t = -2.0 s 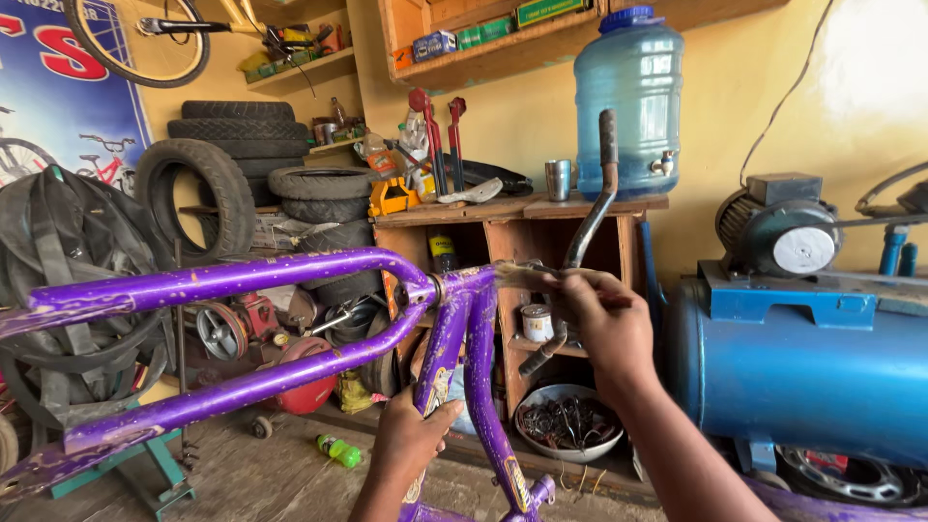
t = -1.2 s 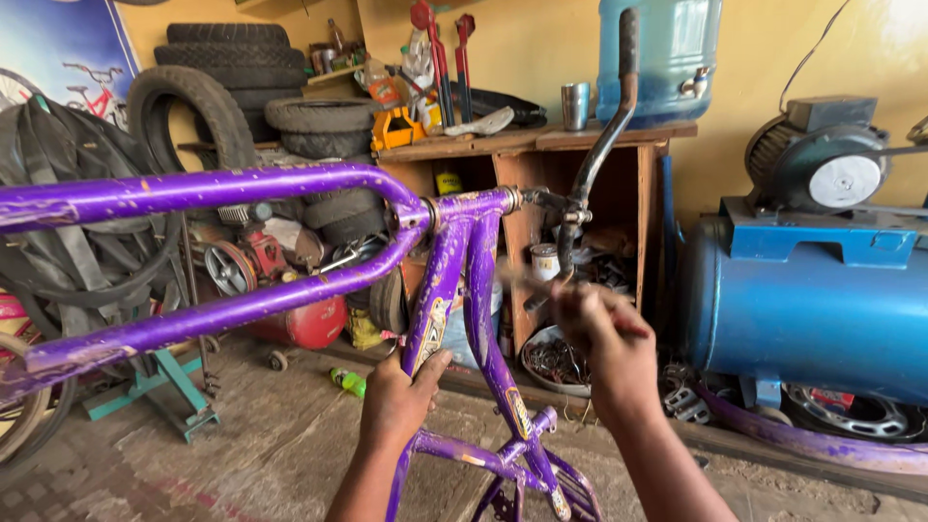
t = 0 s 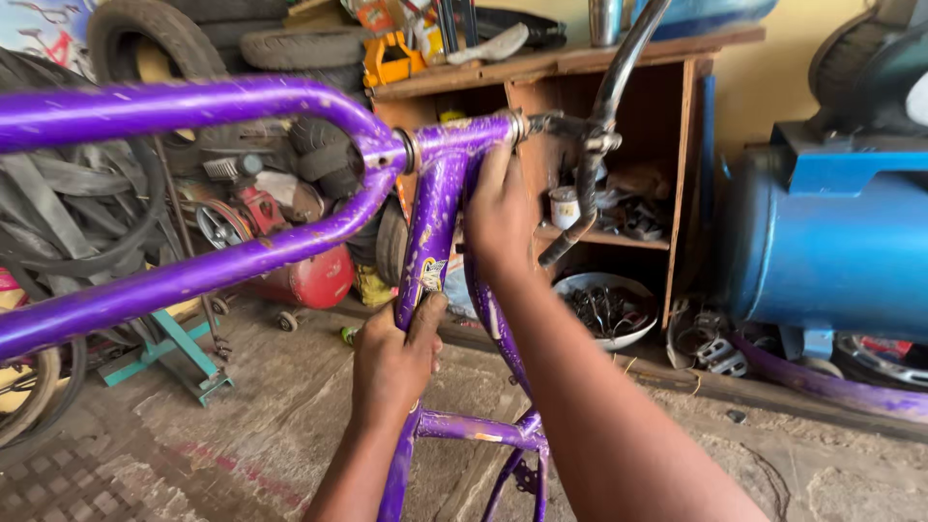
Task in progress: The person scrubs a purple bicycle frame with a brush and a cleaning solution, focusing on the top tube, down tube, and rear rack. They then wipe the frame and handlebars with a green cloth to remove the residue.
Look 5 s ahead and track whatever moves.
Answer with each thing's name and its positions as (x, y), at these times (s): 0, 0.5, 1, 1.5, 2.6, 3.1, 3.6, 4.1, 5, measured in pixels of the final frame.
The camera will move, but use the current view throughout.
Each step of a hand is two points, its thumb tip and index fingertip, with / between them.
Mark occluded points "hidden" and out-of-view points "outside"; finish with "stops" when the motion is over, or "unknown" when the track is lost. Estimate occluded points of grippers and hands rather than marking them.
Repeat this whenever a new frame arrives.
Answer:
purple bicycle frame: (422, 290) (421, 299) (424, 291) (433, 324) (437, 321) (426, 325) (420, 325) (417, 322) (390, 337)
left hand: (440, 298)/(433, 328) (443, 297)/(428, 327) (442, 302)/(425, 329) (420, 469)/(400, 472) (386, 491)/(401, 501) (382, 503)/(392, 502) (384, 499)/(389, 505) stops
right hand: (495, 170)/(489, 179) (505, 210)/(485, 238) (491, 220)/(483, 234) (449, 323)/(472, 264) (456, 409)/(452, 414) (469, 440)/(461, 424) (457, 453)/(463, 411) (448, 467)/(463, 420) (530, 479)/(553, 473)

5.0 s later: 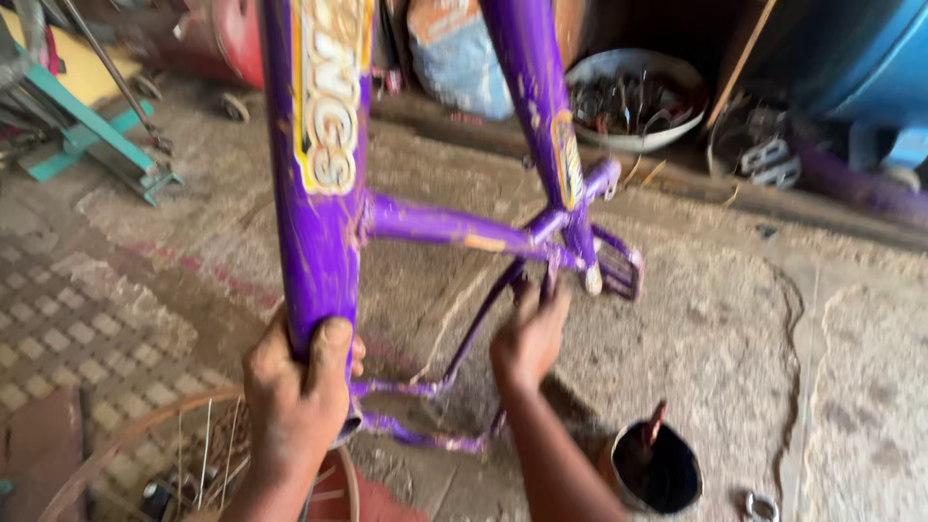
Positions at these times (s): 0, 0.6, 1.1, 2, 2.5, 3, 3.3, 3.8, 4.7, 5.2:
purple bicycle frame: (325, 87) (325, 130) (321, 107) outside outside outside outside outside outside outside
left hand: (344, 317)/(347, 317) (341, 282)/(347, 289) (335, 284)/(343, 285) (365, 157)/(348, 130) (328, 170)/(316, 129) (175, 59)/(107, 67) (29, 19)/(61, 34) unknown
right hand: (538, 291)/(566, 285) (374, 451)/(397, 398) (375, 400)/(371, 360) (451, 145)/(522, 80) outside outside unknown

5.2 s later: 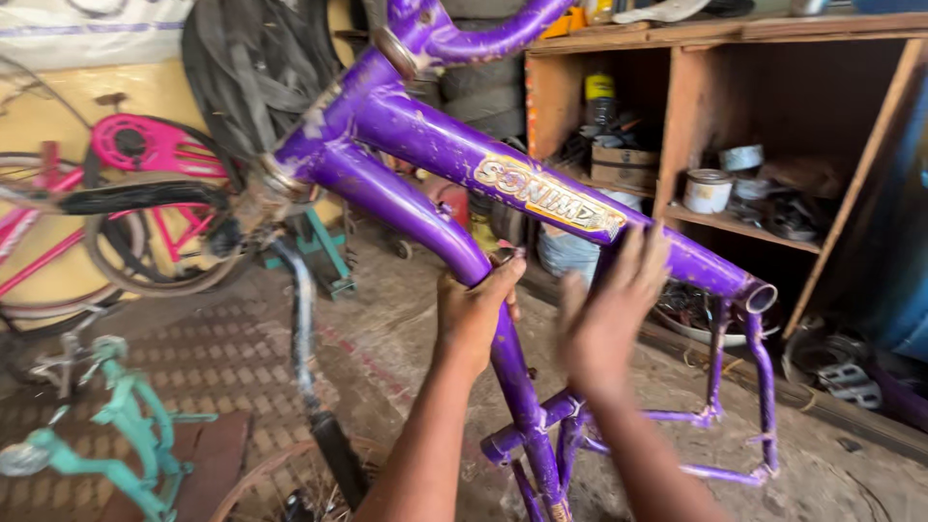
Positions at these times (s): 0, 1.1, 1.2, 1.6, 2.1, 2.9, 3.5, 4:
purple bicycle frame: (548, 199) (551, 213) (544, 194) (595, 189) (618, 213) (585, 221) (681, 222) (687, 219)
left hand: (520, 263)/(511, 264) (406, 59)/(330, 10) (411, 54)/(378, 57) (428, 24)/(436, 53) outside outside outside (617, 47)/(556, 14)
right hand: (575, 270)/(640, 226) (579, 327)/(608, 307) (609, 298)/(653, 274) (426, 147)/(461, 86) (580, 93)/(574, 51) outside outside outside

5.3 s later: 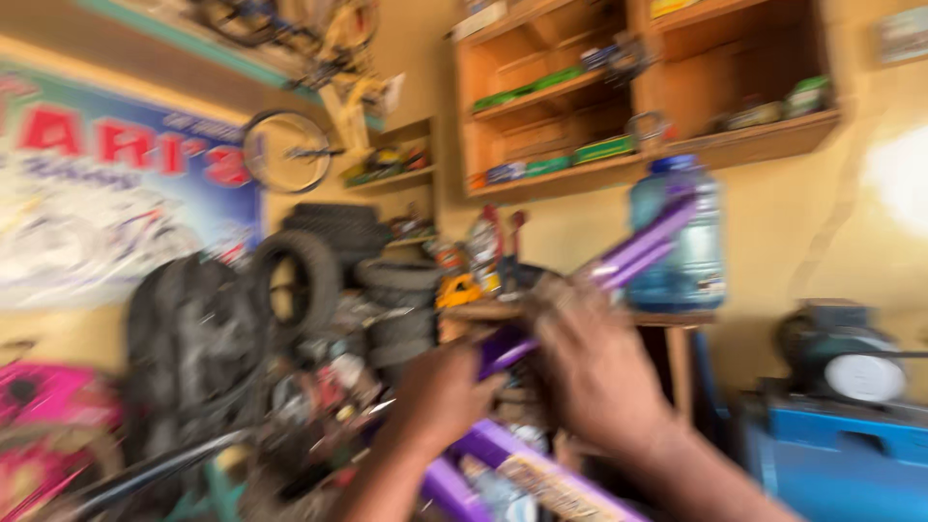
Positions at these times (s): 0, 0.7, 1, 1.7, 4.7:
purple bicycle frame: (551, 486) (573, 469) (554, 475) (584, 486) (559, 426)
left hand: (507, 378)/(484, 352) (422, 430)/(400, 393) (435, 428)/(413, 396) (430, 427)/(425, 405) (483, 384)/(475, 367)
right hand: (542, 357)/(531, 308) (537, 359)/(529, 317) (430, 464)/(447, 398) (434, 453)/(419, 376) outside

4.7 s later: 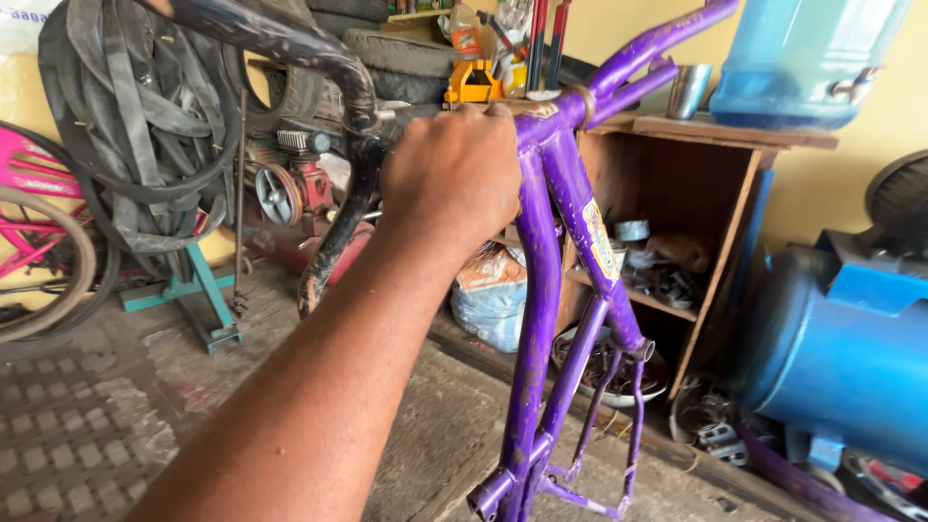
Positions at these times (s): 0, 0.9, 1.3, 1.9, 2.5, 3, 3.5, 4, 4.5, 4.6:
purple bicycle frame: (594, 239) (596, 250) (595, 271) (595, 230) (611, 255) (581, 228) (567, 228) (551, 241) (550, 244) (559, 243)
red-handled paintbrush: hidden (623, 386) (629, 195) (624, 98) (584, 180) (577, 238) (568, 285) (633, 323) (629, 366) (606, 371)
left hand: (494, 173)/(484, 148) (497, 168)/(490, 149) (478, 179)/(484, 146) (474, 194)/(451, 147) (463, 154)/(416, 147) (465, 122)/(416, 143) (435, 113)/(387, 114) (407, 115)/(361, 130) stops
right hand: (651, 482)/(652, 473) (578, 382)/(574, 390) (563, 212)/(573, 189) (555, 103)/(567, 75) (549, 185)/(555, 161) (551, 229)/(564, 213) (575, 295)/(582, 284) (627, 305)/(635, 296) (597, 369)/(589, 346) (595, 384)/(578, 372)

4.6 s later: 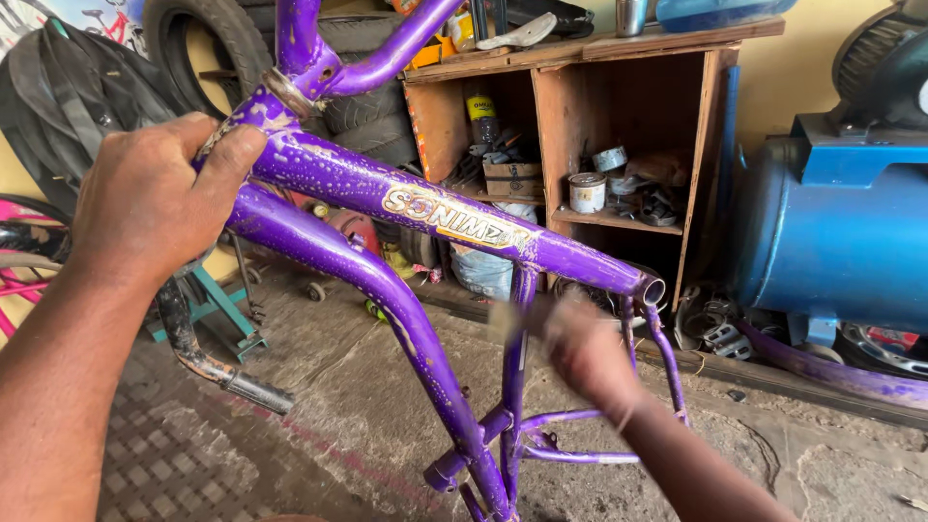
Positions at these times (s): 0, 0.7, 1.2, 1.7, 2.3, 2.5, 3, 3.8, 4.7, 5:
purple bicycle frame: (457, 220) (429, 224) (446, 220) (414, 219) (401, 246) (383, 245) (425, 311) (462, 220) (472, 230) (520, 222)
red-handled paintbrush: (548, 326) (592, 318) (569, 343) (527, 303) (576, 282) (566, 293) (517, 412) (474, 374) outside (382, 520)
left hand: (256, 140)/(219, 163) (221, 144)/(194, 178) (229, 151)/(222, 178) (213, 169)/(196, 180) (266, 197)/(152, 146) (407, 215)/(296, 211) (460, 302)/(395, 265) (341, 356)/(340, 374) (288, 347)/(328, 365) (314, 370)/(332, 382)
right hand: (540, 341)/(522, 333) (582, 314)/(589, 279) (595, 300)/(571, 297) (543, 258)/(538, 217) (538, 304)/(533, 268) (548, 321)/(542, 291) (481, 430)/(476, 372) (430, 343)/(410, 298) (340, 452)/(293, 413) (347, 460)/(312, 421)

